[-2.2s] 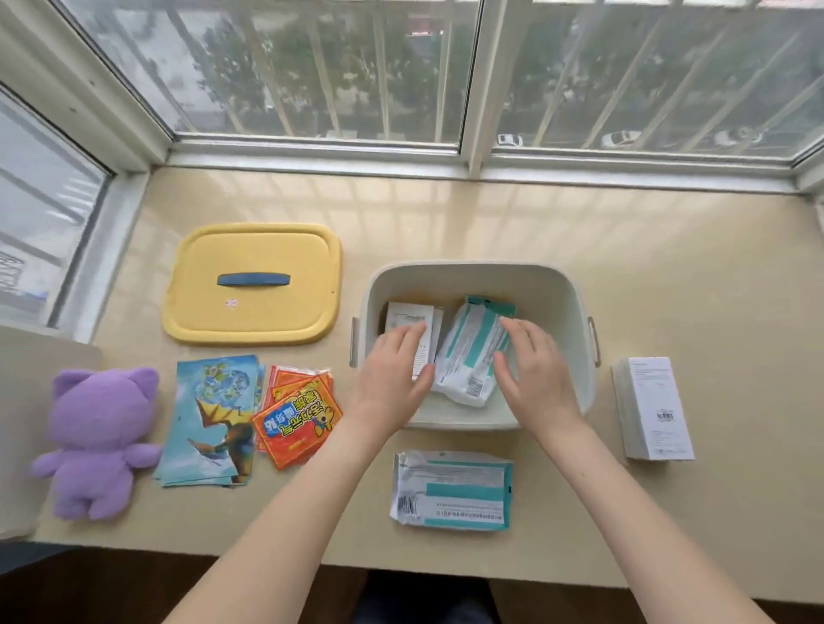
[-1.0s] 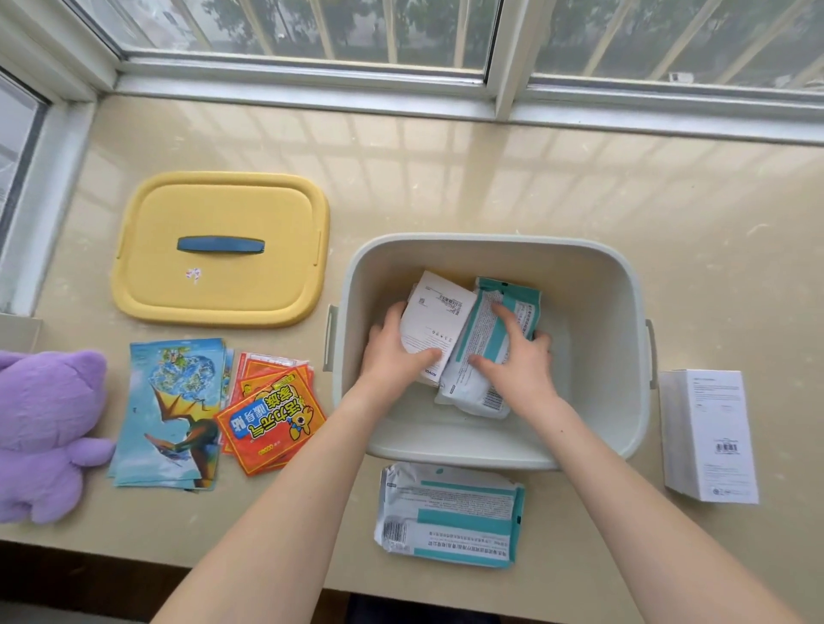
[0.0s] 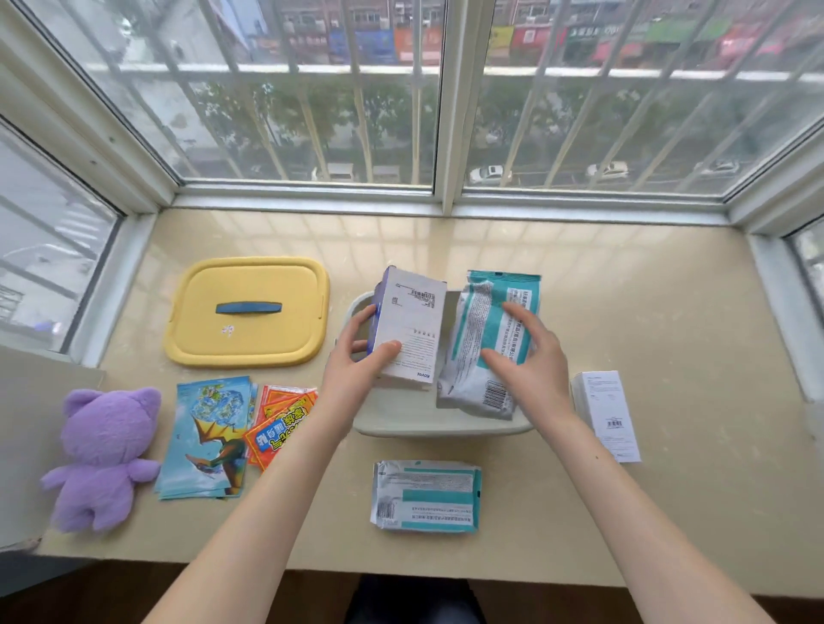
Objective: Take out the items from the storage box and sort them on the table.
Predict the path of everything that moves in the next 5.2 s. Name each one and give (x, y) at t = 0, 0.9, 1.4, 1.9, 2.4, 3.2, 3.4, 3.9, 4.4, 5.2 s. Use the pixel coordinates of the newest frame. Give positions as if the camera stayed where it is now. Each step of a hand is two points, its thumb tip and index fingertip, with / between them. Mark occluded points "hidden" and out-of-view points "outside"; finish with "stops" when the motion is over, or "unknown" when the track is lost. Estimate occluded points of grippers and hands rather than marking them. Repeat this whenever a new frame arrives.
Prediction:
stack of white and purple boxes: (408, 324) (360, 579) (594, 583) (589, 518) (574, 512) stops
teal and white wipes pack: (489, 344) (577, 593) (770, 609) (707, 553) (678, 549) (671, 609) (574, 603) (445, 534) (433, 509) (421, 513)
left hand: (398, 343)/(381, 305) (348, 609)/(328, 548) (592, 612)/(555, 558) (593, 538)/(561, 500) (573, 532)/(546, 503) outside/(479, 612) outside/(395, 603) (317, 554)/(321, 511) (336, 517)/(339, 483) (275, 552)/(283, 501)
right hand: (486, 354)/(501, 306) (574, 609)/(604, 549) outside/(794, 567) (714, 570)/(726, 524) (683, 565)/(695, 523) outside/(702, 574) outside/(602, 569) (440, 545)/(480, 519) (417, 512)/(458, 519) (426, 541)/(444, 504)

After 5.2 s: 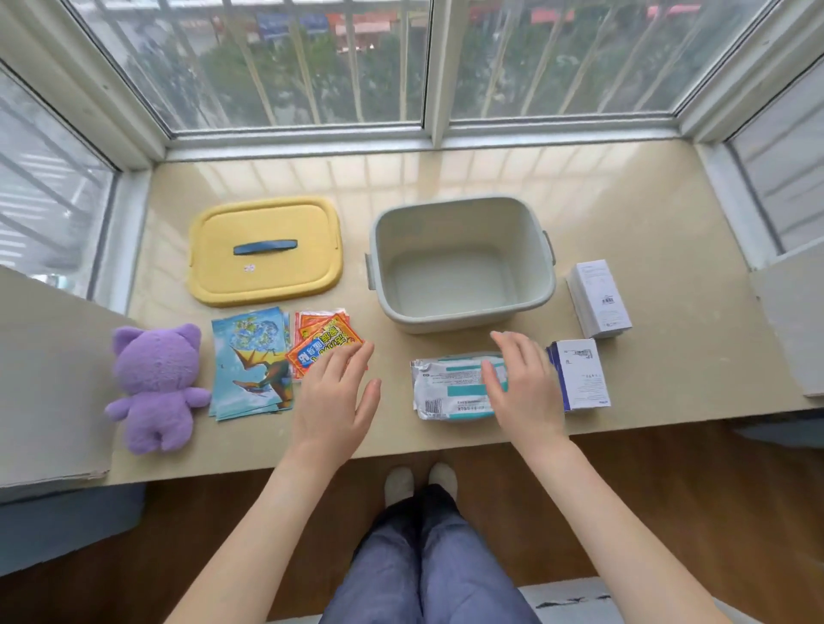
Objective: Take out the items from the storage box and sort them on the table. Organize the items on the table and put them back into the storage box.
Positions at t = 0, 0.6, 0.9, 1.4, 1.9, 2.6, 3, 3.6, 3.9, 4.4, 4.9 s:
left hand: (375, 377)/(367, 349) (318, 463)/(300, 421) (262, 461)/(241, 424) (163, 477)/(159, 444) (67, 408)/(76, 379) (241, 370)/(221, 345) (241, 375)/(225, 347) (235, 380)/(216, 351) (240, 386)/(220, 357) (279, 342)/(279, 328) (325, 361)/(315, 341)
right hand: (487, 363)/(496, 336) (453, 390)/(455, 351) (410, 379)/(409, 342) (315, 404)/(332, 370) (199, 364)/(230, 335) (269, 363)/(273, 338) (276, 370)/(279, 346) (274, 373)/(291, 346) (278, 376)/(286, 350) (341, 350)/(358, 335) (351, 357)/(376, 336)

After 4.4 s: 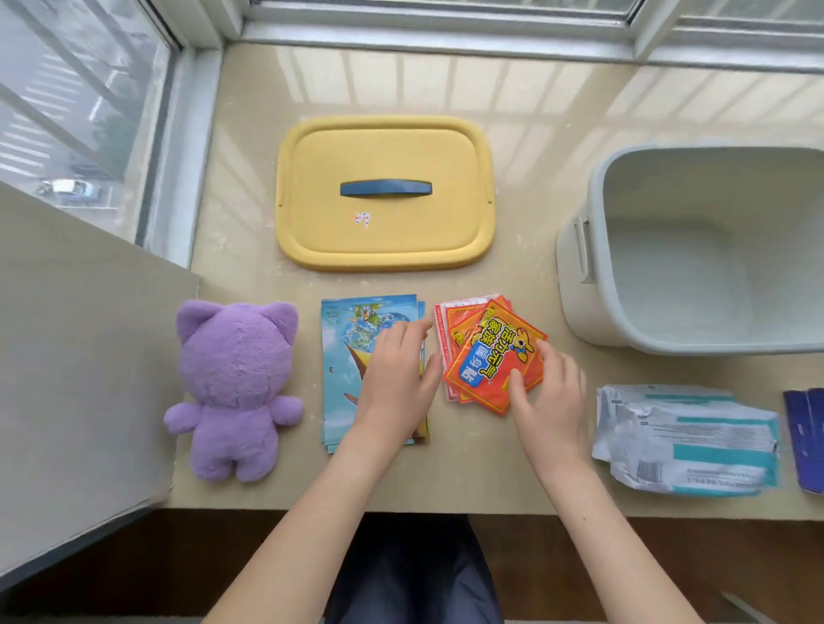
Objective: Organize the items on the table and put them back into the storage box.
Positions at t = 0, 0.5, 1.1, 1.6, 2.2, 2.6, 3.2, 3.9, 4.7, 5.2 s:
stack of blue dinosaur packets: (368, 369) (368, 369) (368, 369) (368, 369) (368, 369) (381, 368) (384, 369) (383, 374) (320, 386) hidden
stack of orange heat patch packets: (491, 352) (490, 352) (478, 352) (478, 351) (481, 350) (480, 349) (484, 352) (486, 353) (585, 380) hidden
left hand: (435, 352)/(428, 326) (472, 373)/(458, 342) (468, 364)/(436, 335) (464, 362)/(439, 340) (384, 385)/(351, 348) (369, 383)/(342, 352) (376, 387)/(357, 353) (377, 389)/(358, 356) (311, 405)/(280, 336) unknown
right hand: (517, 370)/(538, 347) (508, 371)/(543, 344) (498, 377)/(515, 361) (501, 359)/(523, 333) (473, 373)/(494, 325) (464, 376)/(485, 328) (464, 377)/(494, 330) (468, 376)/(496, 323) (576, 426)/(619, 323) unknown

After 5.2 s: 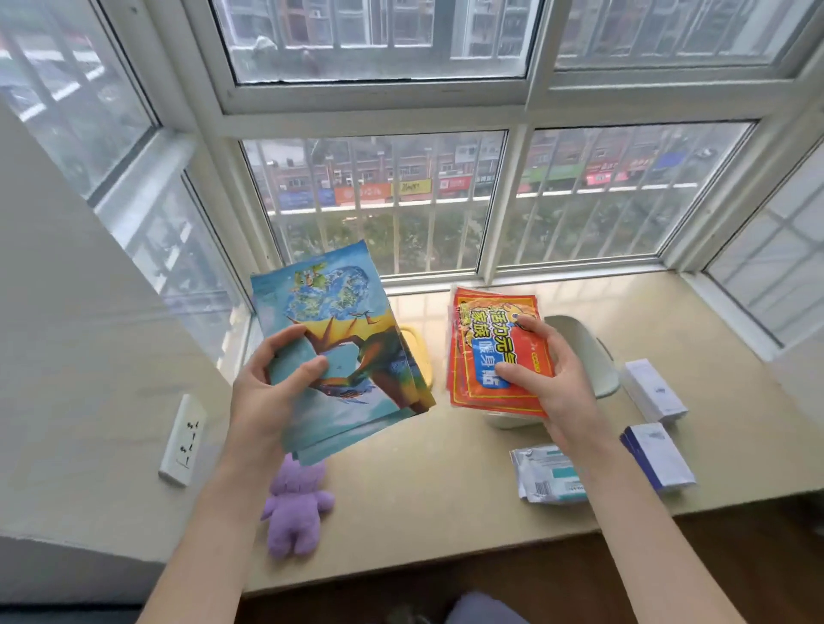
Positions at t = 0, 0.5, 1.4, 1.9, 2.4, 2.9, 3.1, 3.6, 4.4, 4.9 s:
stack of blue dinosaur packets: (337, 350) (490, 402) (589, 359) (540, 315) (531, 353) (548, 367) (542, 375) (540, 379) (539, 381) (542, 375)
stack of orange heat patch packets: (500, 352) (631, 416) (691, 361) (609, 313) (584, 338) (598, 339) (599, 339) (597, 339) (597, 340) (587, 340)
left hand: (326, 360)/(308, 330) (471, 406)/(454, 375) (574, 363)/(557, 343) (531, 323)/(515, 308) (528, 361)/(518, 347) (544, 378)/(534, 367) (537, 385)/(524, 370) (542, 392)/(509, 367) (535, 387)/(509, 368) (522, 351)/(508, 335)
right hand: (496, 372)/(515, 323) (635, 428)/(648, 384) (694, 367)/(702, 337) (613, 321)/(616, 294) (587, 345)/(590, 321) (601, 347)/(604, 324) (601, 347)/(604, 325) (600, 346)/(602, 324) (600, 348)/(603, 326) (590, 348)/(593, 322)

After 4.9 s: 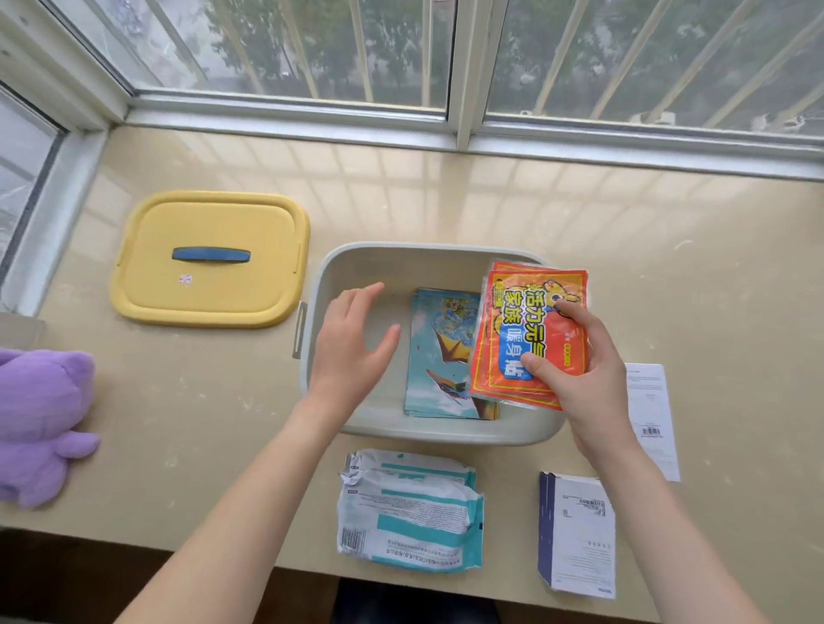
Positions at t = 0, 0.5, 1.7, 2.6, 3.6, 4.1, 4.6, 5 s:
stack of orange heat patch packets: (530, 336) (462, 338) (386, 335) (379, 339) stops
left hand: (392, 323)/(378, 284) (346, 340)/(319, 294) (332, 345)/(314, 293) (323, 349)/(304, 301) outside/(249, 611) outside/(421, 566) (623, 584)/(586, 515) (581, 523)/(531, 475)
right hand: (522, 360)/(554, 307) (456, 358)/(469, 316) (397, 338)/(409, 309) (392, 343)/(405, 308) outside outside (782, 573)/(778, 515) (656, 459)/(664, 415)

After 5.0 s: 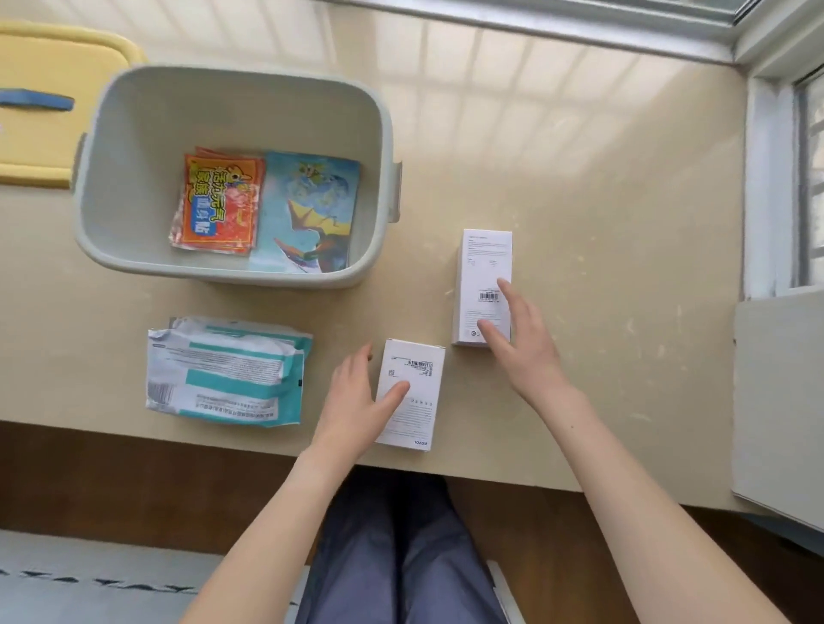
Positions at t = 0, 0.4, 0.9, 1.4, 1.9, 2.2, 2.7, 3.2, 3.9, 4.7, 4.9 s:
stack of white and purple boxes: (409, 394) (411, 393) (412, 382) (426, 375) (421, 368) (286, 353) outside outside (198, 169) (332, 192) (331, 192)
stack of long white boxes: (484, 287) (482, 292) (489, 327) (487, 326) (502, 312) (556, 257) (308, 316) (108, 229) (308, 133) (404, 153) (407, 159)
left hand: (403, 380)/(366, 340) (406, 386)/(385, 362) (406, 373)/(393, 371) (425, 366)/(406, 351) (420, 358)/(392, 340) (284, 335)/(247, 302) outside outside (194, 161)/(186, 160) (335, 189)/(314, 179) (339, 181)/(320, 173)
right hand: (484, 320)/(502, 279) (475, 333)/(493, 283) (479, 368)/(502, 320) (475, 366)/(501, 320) (494, 358)/(526, 303) (545, 349)/(615, 233) (266, 412)/(327, 296) (31, 302)/(94, 201) (278, 170)/(322, 113) (377, 196)/(422, 141) (380, 202)/(424, 149)

